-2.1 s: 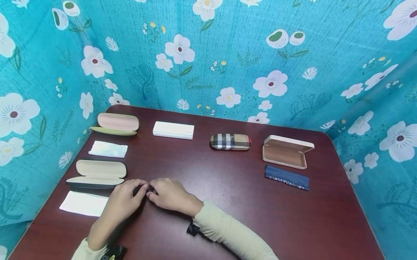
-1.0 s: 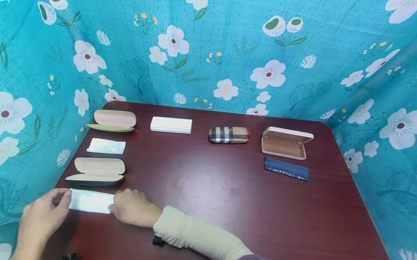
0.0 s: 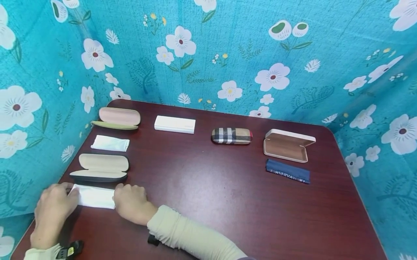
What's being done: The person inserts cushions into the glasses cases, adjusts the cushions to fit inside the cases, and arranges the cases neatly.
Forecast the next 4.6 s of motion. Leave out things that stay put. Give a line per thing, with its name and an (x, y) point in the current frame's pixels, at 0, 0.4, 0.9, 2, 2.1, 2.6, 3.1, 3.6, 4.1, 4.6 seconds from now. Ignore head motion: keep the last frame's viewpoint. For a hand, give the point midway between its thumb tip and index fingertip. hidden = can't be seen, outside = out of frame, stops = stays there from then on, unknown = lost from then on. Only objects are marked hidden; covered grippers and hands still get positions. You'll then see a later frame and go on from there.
white folded cloth: (94, 196) (93, 196) (93, 196) (94, 197) (94, 196) (93, 194) (93, 195) (87, 182) (97, 164) (98, 164)
left hand: (73, 189) (74, 190) (75, 190) (75, 197) (75, 197) (74, 197) (68, 198) (64, 181) (75, 162) (76, 159)
right hand: (120, 200) (115, 198) (119, 202) (118, 208) (119, 208) (118, 204) (121, 200) (118, 190) (126, 171) (125, 169)

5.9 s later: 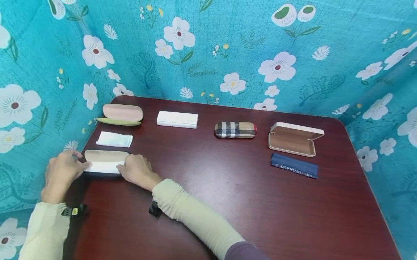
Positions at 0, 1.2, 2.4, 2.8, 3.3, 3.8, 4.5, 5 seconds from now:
black glasses case: (106, 161) (102, 168) (95, 172) (90, 179) (95, 178) (94, 180) (101, 178) (101, 178)
left hand: (87, 161) (110, 165) (101, 173) (98, 181) (98, 186) (96, 177) (104, 160) (102, 146)
right hand: (126, 170) (115, 167) (112, 171) (111, 176) (112, 184) (104, 184) (114, 166) (131, 150)

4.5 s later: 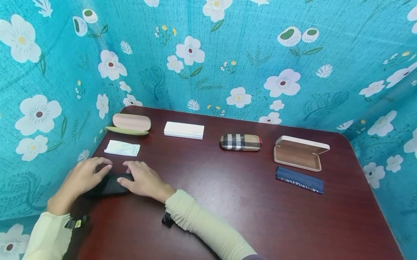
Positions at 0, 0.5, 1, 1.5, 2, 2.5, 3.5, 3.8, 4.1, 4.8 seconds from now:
pale mint-white folded cloth: (123, 148) (123, 148) (122, 148) (120, 149) (120, 148) (120, 149) (123, 149) (124, 143) (125, 134) (129, 126)
left hand: (113, 167) (112, 153) unknown
right hand: (123, 173) (139, 158) (141, 155) (139, 149) (138, 149) (140, 152) (141, 154) (143, 148) (144, 140) (148, 132)

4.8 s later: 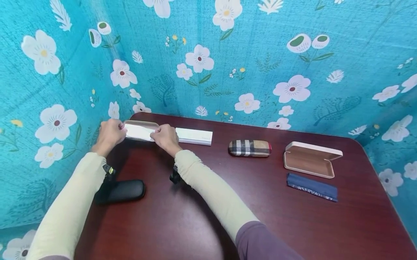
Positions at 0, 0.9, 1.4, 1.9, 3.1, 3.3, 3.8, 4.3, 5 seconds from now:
left hand: (125, 132) (126, 129) (126, 132) (129, 135) (146, 123) (145, 125) (145, 130) (143, 132) (140, 136)
right hand: (158, 137) (157, 134) (158, 136) (158, 138) (155, 127) (152, 130) (151, 133) (147, 135) (147, 138)

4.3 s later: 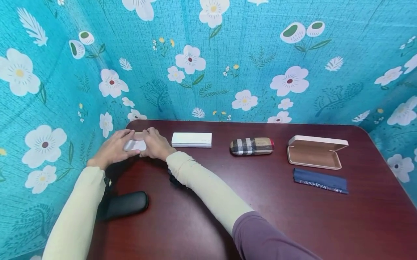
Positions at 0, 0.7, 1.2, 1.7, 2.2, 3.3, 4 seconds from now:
green glasses case: (136, 142) (134, 143) (135, 147) (137, 148) (140, 151) (133, 152) (133, 152)
left hand: (139, 141) (136, 145) (134, 147) (134, 153) (144, 150) (171, 151) (190, 160)
right hand: (144, 142) (144, 145) (145, 147) (147, 152) (146, 153) (173, 155) (193, 163)

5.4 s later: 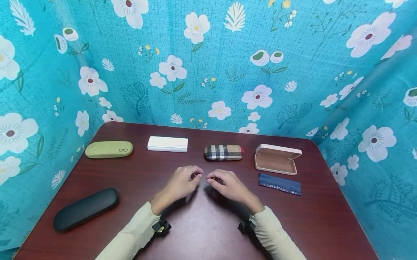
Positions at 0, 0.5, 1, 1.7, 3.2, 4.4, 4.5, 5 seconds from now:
left hand: (205, 175) (216, 178) (226, 180) (234, 178) (254, 178) (261, 179) (261, 178) (267, 183)
right hand: (211, 180) (220, 185) (229, 186) (244, 184) (271, 179) (306, 181) (307, 183) (304, 186)

